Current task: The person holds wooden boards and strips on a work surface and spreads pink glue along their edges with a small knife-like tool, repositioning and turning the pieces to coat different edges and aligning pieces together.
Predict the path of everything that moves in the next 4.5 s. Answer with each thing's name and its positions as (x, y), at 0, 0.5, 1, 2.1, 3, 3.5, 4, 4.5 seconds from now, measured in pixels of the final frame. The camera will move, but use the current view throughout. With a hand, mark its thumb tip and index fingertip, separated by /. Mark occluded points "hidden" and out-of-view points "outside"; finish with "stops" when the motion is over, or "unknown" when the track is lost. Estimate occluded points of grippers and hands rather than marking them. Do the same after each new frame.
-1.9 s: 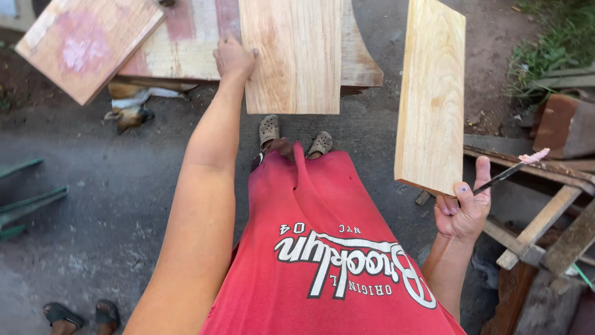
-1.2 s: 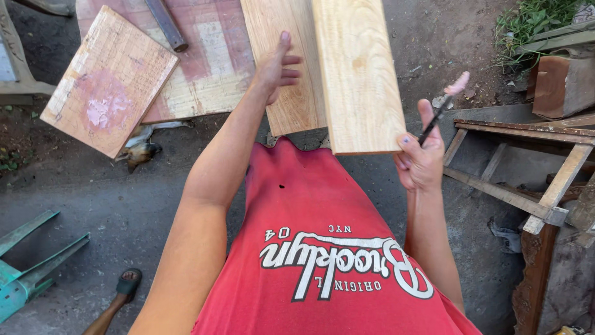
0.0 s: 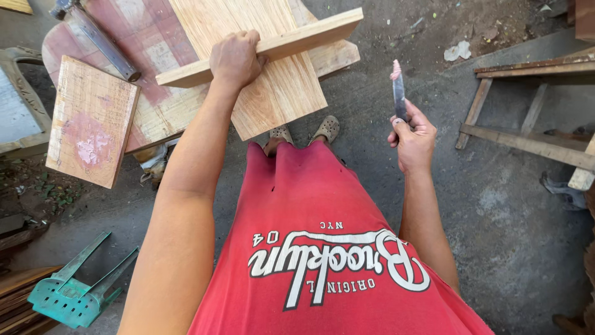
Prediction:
small dark-handled knife: (399, 95) (367, 39) (376, 52) (379, 50) (356, 50) (342, 52) (337, 49) (333, 47)
right hand: (397, 118)/(400, 100) (372, 59)/(374, 34) (375, 81)/(380, 59) (382, 73)/(384, 52) (360, 73)/(361, 57) (350, 83)/(347, 60) (345, 75)/(343, 60) (333, 79)/(334, 48)

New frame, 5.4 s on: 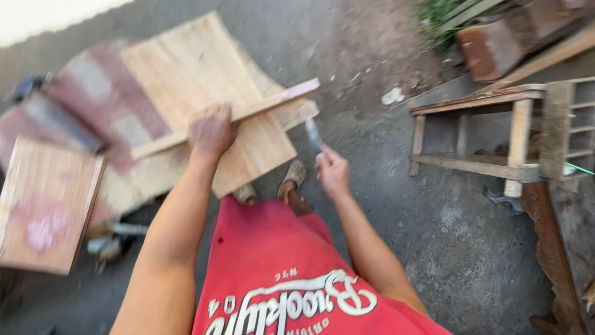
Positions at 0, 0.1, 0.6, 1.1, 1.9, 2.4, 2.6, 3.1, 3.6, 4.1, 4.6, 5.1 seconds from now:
narrow light wooden plank: (228, 119) (229, 119) (233, 118) (234, 117) (236, 116) stops
small dark-handled knife: (315, 140) (321, 131) (329, 101) (299, 113) (310, 107) (293, 108) (306, 109) (323, 94) (278, 120) (295, 117) (296, 120) (316, 105)
left hand: (237, 122)/(228, 113) (238, 120)/(228, 113) (237, 119)/(227, 113) (239, 118)/(228, 110) (241, 116)/(230, 111) (231, 106)/(230, 99) (227, 103)/(229, 98) (249, 108)/(240, 100) (243, 111)/(235, 104) stops
right hand: (317, 153)/(317, 139) (328, 149)/(326, 135) (339, 117)/(338, 103) (311, 130)/(308, 118) (319, 123)/(317, 110) (309, 131)/(299, 114) (323, 136)/(313, 115) (332, 114)/(331, 104) (291, 139)/(287, 124) (309, 137)/(302, 121) (307, 135)/(304, 124) (326, 125)/(324, 111)

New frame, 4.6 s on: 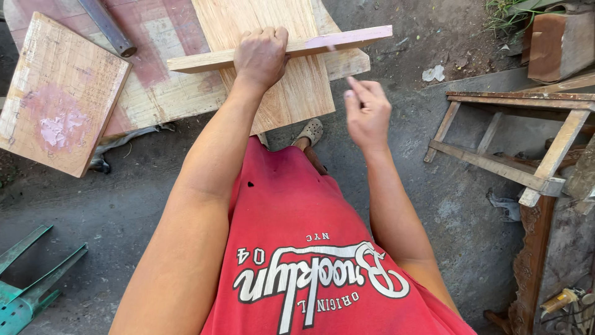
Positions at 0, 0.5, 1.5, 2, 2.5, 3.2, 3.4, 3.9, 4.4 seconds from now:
small dark-handled knife: (344, 73) (369, 61) (396, 63) (399, 60) (396, 62) (389, 66) (393, 60) (393, 58) (365, 57)
right hand: (351, 93)/(351, 79) (374, 86)/(376, 70) (397, 80)/(401, 66) (397, 80)/(407, 61) (398, 80)/(400, 66) (394, 86)/(394, 71) (396, 77)/(397, 61) (395, 75)/(397, 61) (368, 78)/(367, 65)

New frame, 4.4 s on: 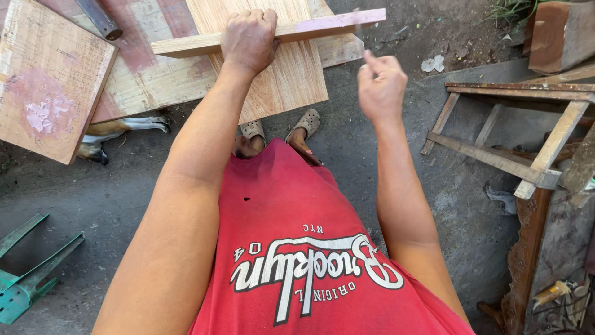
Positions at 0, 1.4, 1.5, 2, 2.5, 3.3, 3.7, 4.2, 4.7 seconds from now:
narrow light wooden plank: (271, 33) (270, 63) (271, 62) (272, 44) (273, 25) (289, 27) (288, 28) stops
small dark-handled knife: (363, 42) (340, 79) (336, 80) (351, 66) (352, 39) (373, 43) (356, 48) (368, 46) (345, 44)
left hand: (279, 34)/(268, 19) (271, 62)/(269, 54) (271, 61)/(270, 53) unknown
right hand: (366, 64)/(366, 50) (360, 86)/(353, 77) (357, 88)/(350, 78) (358, 87)/(356, 73) (349, 48)/(358, 31) (371, 69)/(383, 53) (359, 71)/(364, 55) (367, 70)/(377, 50) (349, 73)/(347, 64)

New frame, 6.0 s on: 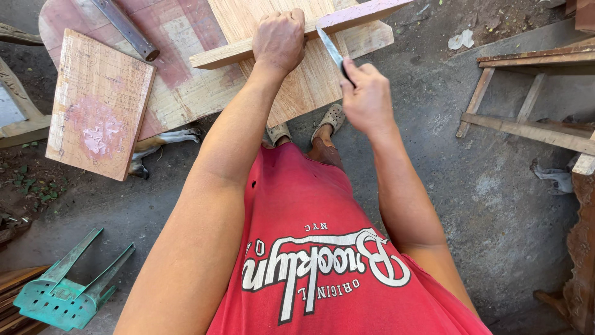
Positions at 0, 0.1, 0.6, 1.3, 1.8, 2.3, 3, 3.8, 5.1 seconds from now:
narrow light wooden plank: (302, 32) (302, 30) (301, 31) (301, 30) (303, 29) (300, 31) (286, 38) (227, 52) (214, 61)
small dark-handled knife: (334, 53) (347, 48) (342, 51) (355, 39) (384, 41) (357, 43) (362, 49) (343, 99) (236, 118)
pink-stained wooden mixing board: (100, 104) (100, 104) (100, 104) (100, 104) (100, 104) (100, 104) (100, 104) (100, 104) (35, 148)
left hand: (296, 27)/(294, 23) (296, 26)/(294, 23) (294, 22)/(294, 22) (295, 25)/(295, 16) (297, 25)/(294, 22) (297, 29)/(293, 23) (288, 41)/(280, 32) (235, 62)/(216, 48) (33, 191)/(30, 197)
right hand: (345, 80)/(348, 56) (351, 73)/(355, 50) (351, 77)/(352, 57) (359, 67)/(361, 45) (388, 65)/(392, 45) (373, 62)/(370, 54) (370, 73)/(372, 57) (356, 118)/(353, 105) (249, 126)/(246, 117)

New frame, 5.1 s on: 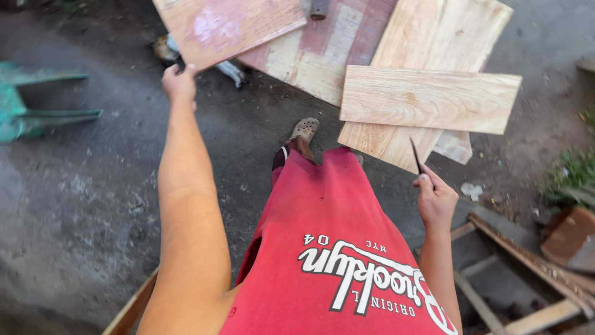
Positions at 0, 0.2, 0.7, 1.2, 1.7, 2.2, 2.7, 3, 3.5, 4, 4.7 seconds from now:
small dark-handled knife: (416, 159) (403, 156) (404, 153) (382, 142) (440, 182) (489, 191) (470, 178) (486, 181) (450, 189) (502, 183) (504, 192)
pink-stained wooden mixing board: (228, 19) (232, 19) (220, 32) (327, 77) (460, 162) (487, 159) (504, 164) (503, 164) (514, 169) (508, 170) (501, 172)
left hand: (195, 52)/(180, 51) (199, 44)/(200, 44) (198, 81)/(193, 60) (281, 132)/(283, 100) (373, 179)/(388, 152) (391, 178)/(404, 153) (405, 182)/(419, 156) (409, 180)/(421, 157) (412, 184)/(425, 161) (408, 184)/(423, 160) (400, 182)/(415, 159)
right hand: (425, 176)/(424, 166) (413, 173)/(413, 164) (411, 171)/(412, 161) (398, 167)/(394, 155) (441, 208)/(446, 195) (481, 222)/(483, 208) (472, 210)/(476, 197) (487, 208)/(491, 196) (472, 213)/(474, 201) (492, 211)/(496, 198) (494, 220)/(494, 209)

